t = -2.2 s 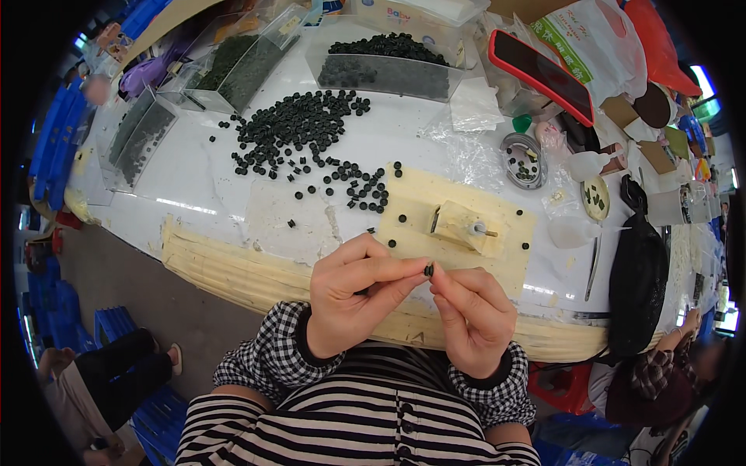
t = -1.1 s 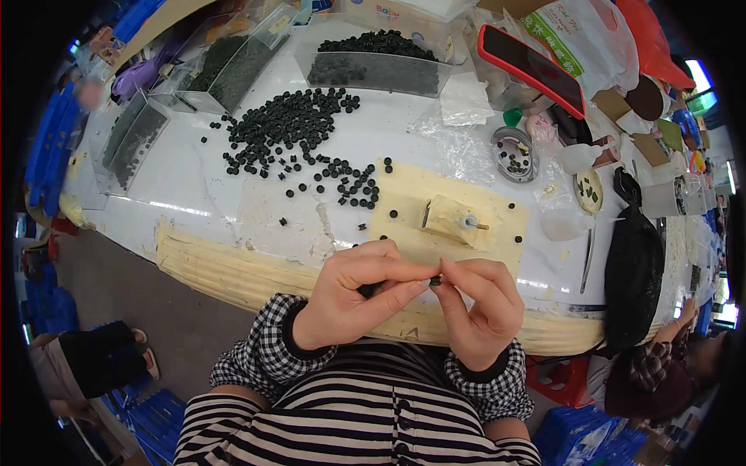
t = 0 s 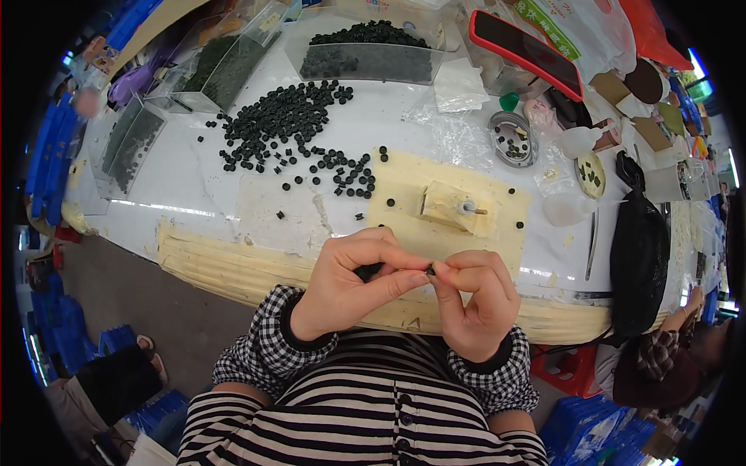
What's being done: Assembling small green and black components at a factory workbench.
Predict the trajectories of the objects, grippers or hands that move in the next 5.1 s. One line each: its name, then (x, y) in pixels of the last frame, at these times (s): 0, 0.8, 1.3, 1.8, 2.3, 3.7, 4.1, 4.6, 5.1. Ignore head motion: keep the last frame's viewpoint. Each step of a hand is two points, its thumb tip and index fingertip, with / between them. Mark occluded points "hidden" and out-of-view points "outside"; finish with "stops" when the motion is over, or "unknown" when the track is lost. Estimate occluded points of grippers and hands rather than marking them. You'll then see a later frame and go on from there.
small black grooved wheel: (430, 271) (426, 269) (426, 269) (427, 266) (429, 270) (435, 264) (429, 256) (420, 244) (427, 256)
handful of small black wheels: (368, 271) (372, 261) (373, 260) (372, 260) (375, 264) (393, 296) (379, 294) hidden hidden
left hand: (418, 281)/(423, 267) (414, 263)/(426, 266) (413, 260)/(426, 264) (412, 260)/(424, 262) (416, 263)/(428, 267) (416, 257)/(438, 258) (410, 252)/(435, 247) (400, 236)/(428, 245) (409, 243)/(435, 256)
right hand: (429, 272)/(441, 272) (421, 277)/(438, 269) (420, 277)/(439, 268) (427, 273)/(438, 267) (425, 278)/(439, 277) (436, 274)/(447, 254) (442, 271)/(450, 249) (485, 226)/(496, 205) (500, 246)/(508, 237)

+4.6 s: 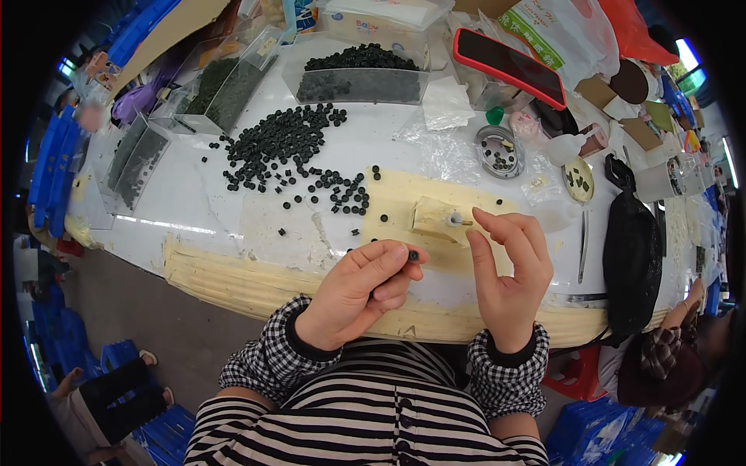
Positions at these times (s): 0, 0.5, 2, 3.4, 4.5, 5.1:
handful of small black wheels: hidden hidden (365, 268) (360, 278) (367, 283) (362, 278)
left hand: (394, 248)/(420, 256) (402, 255)/(427, 266) (401, 261)/(414, 259) (411, 268)/(416, 246) stops
right hand: (474, 236)/(483, 216) (485, 254)/(492, 244) (465, 243)/(473, 220) (425, 279)/(426, 255) (432, 283)/(430, 259) (433, 281)/(429, 255)

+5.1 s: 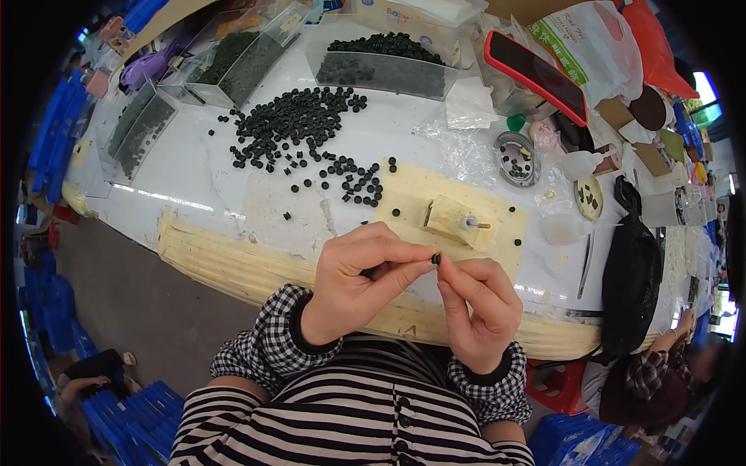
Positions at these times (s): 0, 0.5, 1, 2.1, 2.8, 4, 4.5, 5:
handful of small black wheels: (369, 273) (369, 272) (368, 272) (370, 269) (380, 255) (364, 271) stops
right hand: (440, 282)/(442, 256) (437, 282)/(441, 257) (436, 282)/(440, 256) (436, 285)/(440, 258) (442, 285)/(443, 264) (460, 287)/(450, 256) (449, 289)/(435, 261) (449, 291)/(435, 262)

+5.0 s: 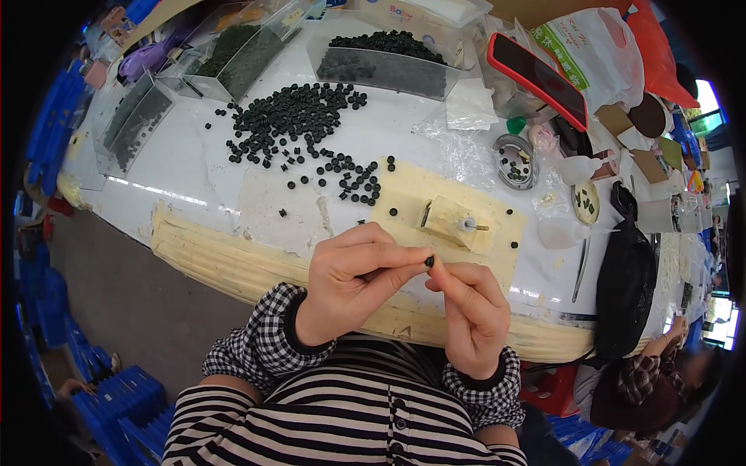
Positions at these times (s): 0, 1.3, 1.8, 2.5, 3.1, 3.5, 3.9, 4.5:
small black grooved wheel: (429, 261) (431, 262) (430, 265) (432, 265) (433, 267) (432, 270) (437, 278) (440, 284)
left hand: (415, 269)/(428, 251) (416, 270)/(426, 253) (414, 272)/(427, 255) (416, 271)/(427, 252) (414, 272)/(430, 254) (413, 275)/(431, 255) (422, 283)/(436, 261) (423, 290)/(438, 272)
right hand: (445, 292)/(433, 263) (449, 296)/(433, 266) (448, 294)/(432, 269) (447, 295)/(436, 265) (446, 290)/(438, 266) (446, 293)/(436, 270) (437, 294)/(444, 275) (442, 286)/(446, 279)

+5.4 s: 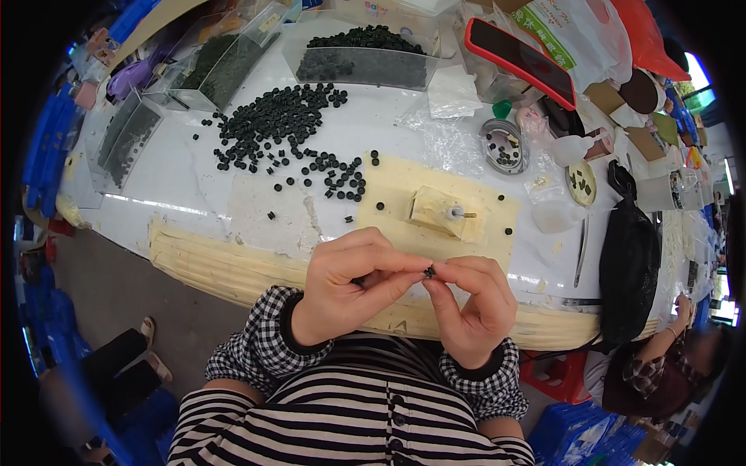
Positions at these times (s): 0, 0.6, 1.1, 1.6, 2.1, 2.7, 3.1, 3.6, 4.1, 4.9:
small black grooved wheel: (430, 271) (434, 274) (429, 266) (418, 264) (421, 269) (382, 261) (384, 257) (384, 264) (392, 264) (388, 270)
handful of small black wheels: (358, 281) (358, 284) (360, 275) (366, 257) (368, 262) (292, 238) (294, 232) stops
left hand: (410, 276)/(423, 260) (408, 279)/(423, 263) (410, 274)/(415, 259) (405, 264)/(411, 258) (410, 262)/(419, 254) (301, 196)/(316, 173) (288, 186)/(309, 179) (286, 186)/(308, 185) stops
right hand: (427, 280)/(438, 264) (429, 277)/(439, 268) (431, 271)/(437, 255) (426, 269)/(438, 249) (425, 269)/(432, 253) (401, 266)/(396, 248) (404, 269)/(407, 252) (400, 269)/(404, 260) (399, 268)/(407, 262) (398, 273)/(413, 278)

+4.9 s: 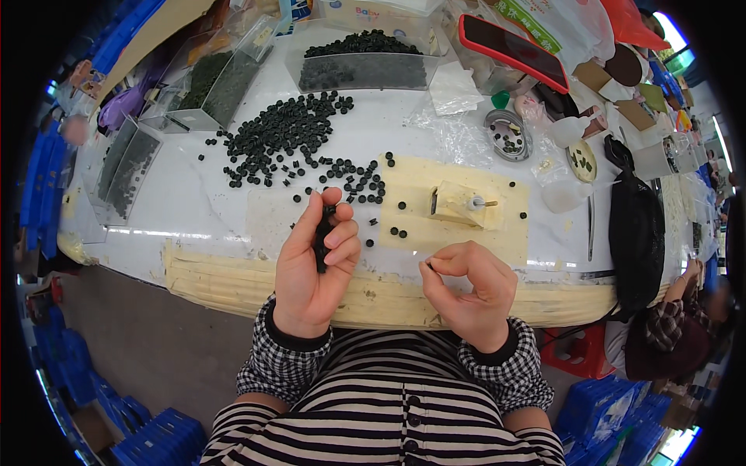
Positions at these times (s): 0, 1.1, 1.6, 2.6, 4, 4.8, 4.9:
small black grooved wheel: (429, 263) (426, 254) (407, 238) (407, 238) hidden hidden hidden
small black grooved wheel: (403, 234) (403, 234) (403, 234) (403, 234) (444, 251) (438, 253) (437, 252)
handful of small black wheels: (323, 239) (322, 238) (324, 234) (330, 243) (395, 267) (392, 261) (390, 261)
left hand: (307, 197)/(331, 195) (307, 196)/(328, 195) (306, 199)/(332, 201) (325, 194)/(346, 186) (404, 225)/(429, 235) (421, 258)/(435, 244) (423, 259)/(433, 243)
right hand: (427, 268)/(443, 270) (421, 260)/(439, 259) (424, 258)/(431, 243) (417, 252)/(413, 231) (445, 259)/(456, 247) (450, 265)/(452, 244) (449, 265)/(451, 244)

